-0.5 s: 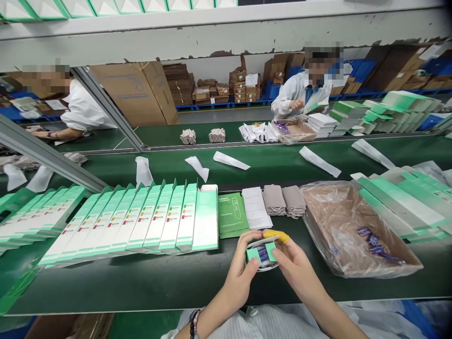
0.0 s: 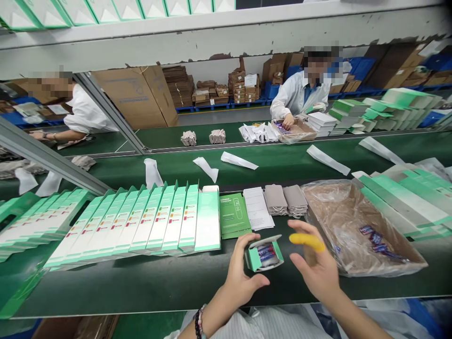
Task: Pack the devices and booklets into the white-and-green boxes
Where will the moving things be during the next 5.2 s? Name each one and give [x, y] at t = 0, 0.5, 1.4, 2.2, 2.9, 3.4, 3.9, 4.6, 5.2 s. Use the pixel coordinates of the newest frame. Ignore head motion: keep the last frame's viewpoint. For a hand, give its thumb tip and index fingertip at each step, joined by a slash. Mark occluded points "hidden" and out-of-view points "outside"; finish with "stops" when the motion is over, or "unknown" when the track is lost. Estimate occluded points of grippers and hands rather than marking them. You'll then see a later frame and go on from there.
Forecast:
white-and-green box: [264, 255] [258, 256] [263, 248] [265, 252] [264, 253] [238, 154] [250, 150] stops
green booklet: [234, 215] [234, 215] [234, 215] [234, 215] [234, 215] [234, 215] [234, 215] [250, 265] [252, 271]
left hand: [265, 275]/[255, 235] [268, 277]/[264, 234] [259, 253]/[261, 235] [266, 262]/[262, 258] [255, 278]/[263, 267] unknown
right hand: [292, 250]/[291, 236] [268, 286]/[256, 266] [274, 247]/[267, 233] [275, 258]/[267, 248] [269, 266]/[259, 256] [242, 153]/[241, 155] [234, 182]/[231, 173] [266, 293]/[258, 285] [280, 231]/[269, 228]

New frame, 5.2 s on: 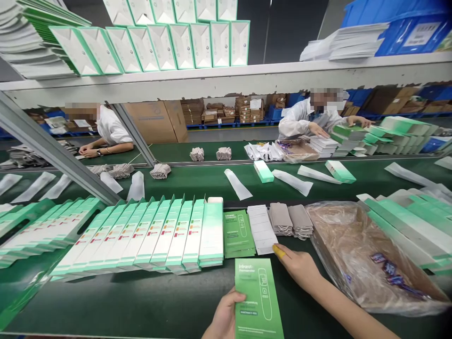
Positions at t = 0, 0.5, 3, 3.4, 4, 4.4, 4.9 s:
green booklet: [257, 298] [277, 268] [273, 263] [278, 265] [284, 318] [313, 318] [245, 276]
white leaflet: [262, 229] [266, 278] [255, 248] [256, 249] [304, 319] [297, 314] [252, 311]
grey cloth pouch: [280, 217] [280, 217] [257, 265] [259, 268] [297, 325] [289, 315] [254, 288]
device in white sleeve: [238, 185] [238, 185] [279, 180] [295, 178] [308, 282] [301, 275] [275, 294]
left hand: [247, 296]/[255, 280] [262, 263]/[262, 253] [256, 267]/[257, 256] [257, 270]/[260, 254] [298, 336]/[310, 308] [283, 326]/[293, 297] [260, 265]/[258, 249]
right hand: [285, 253]/[274, 249] [287, 314]/[279, 302] [269, 171]/[272, 168] [296, 150]/[296, 157] [292, 240]/[290, 235] [301, 256]/[297, 238] [264, 260]/[260, 242]

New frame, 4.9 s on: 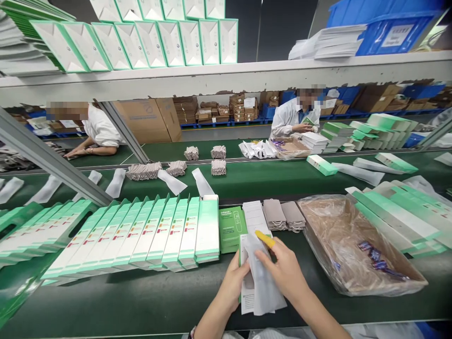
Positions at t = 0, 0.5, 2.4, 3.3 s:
green booklet: [241, 268] [255, 256] hidden [292, 241]
device in white sleeve: [263, 276] [263, 254] hidden [299, 256]
left hand: [254, 256]/[252, 242] [266, 268]/[252, 236] [257, 318]/[239, 265] [255, 282]/[254, 254]
right hand: [257, 252]/[254, 235] [260, 261]/[259, 240] unknown

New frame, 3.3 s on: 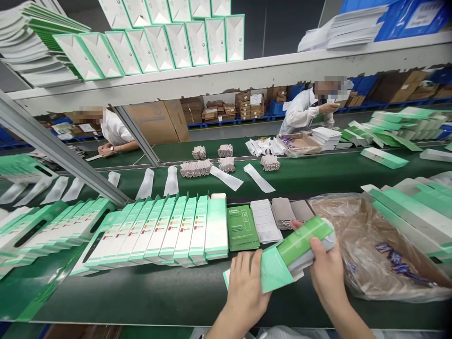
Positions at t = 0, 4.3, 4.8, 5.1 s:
bundle of grey pouches: [196, 169] outside [294, 32] [294, 29]
right hand: [307, 237]/[311, 224] outside [293, 24]/[301, 14] [291, 58]/[283, 14]

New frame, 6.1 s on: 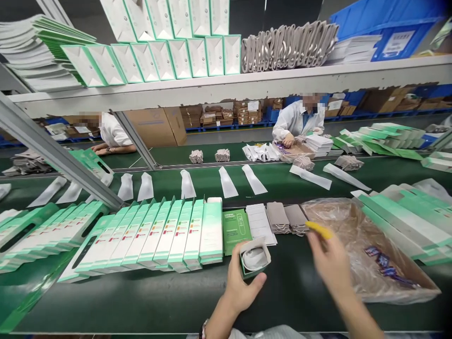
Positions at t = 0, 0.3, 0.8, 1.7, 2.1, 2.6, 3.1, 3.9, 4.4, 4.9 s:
white-and-green box: [254, 260] [260, 243] [266, 243] [253, 227] [251, 224] [255, 234] [256, 238] [252, 222] [268, 168] [277, 163]
purple battery pack: hidden [340, 257] [341, 236] [260, 254] [262, 255] hidden hidden hidden hidden hidden
left hand: [260, 272]/[248, 244] [259, 265]/[248, 244] [261, 267]/[251, 243] [250, 256]/[257, 240] [256, 254]/[258, 245] [263, 268]/[264, 267] [263, 272]/[263, 265] [257, 285]/[258, 265] unknown
right hand: [311, 237]/[306, 228] [346, 267]/[336, 258] [339, 242]/[345, 239] [260, 247]/[259, 232] [267, 249]/[262, 239] [273, 266]/[263, 249] [273, 265]/[263, 252] [271, 248]/[263, 238] [273, 171]/[273, 173] [253, 217]/[250, 210]

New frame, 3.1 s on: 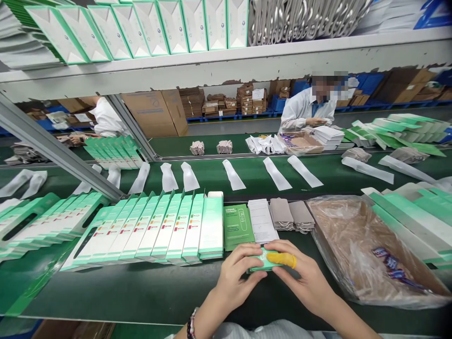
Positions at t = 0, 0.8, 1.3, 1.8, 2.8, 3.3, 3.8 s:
white-and-green box: [264, 259] [260, 245] [273, 163] [291, 159] stops
green booklet: [238, 226] [238, 226] [238, 226] [238, 226] [244, 286] [269, 255] [282, 287]
white leaflet: [262, 220] [262, 220] [262, 220] [262, 220] [262, 223] [257, 277] [263, 276]
left hand: [265, 275]/[266, 268] [258, 288]/[260, 268] unknown
right hand: [276, 268]/[265, 255] [275, 250]/[266, 239] [278, 165]/[277, 167] [255, 214]/[253, 206] [278, 246]/[270, 246] [266, 313]/[267, 309] [265, 244]/[261, 229]

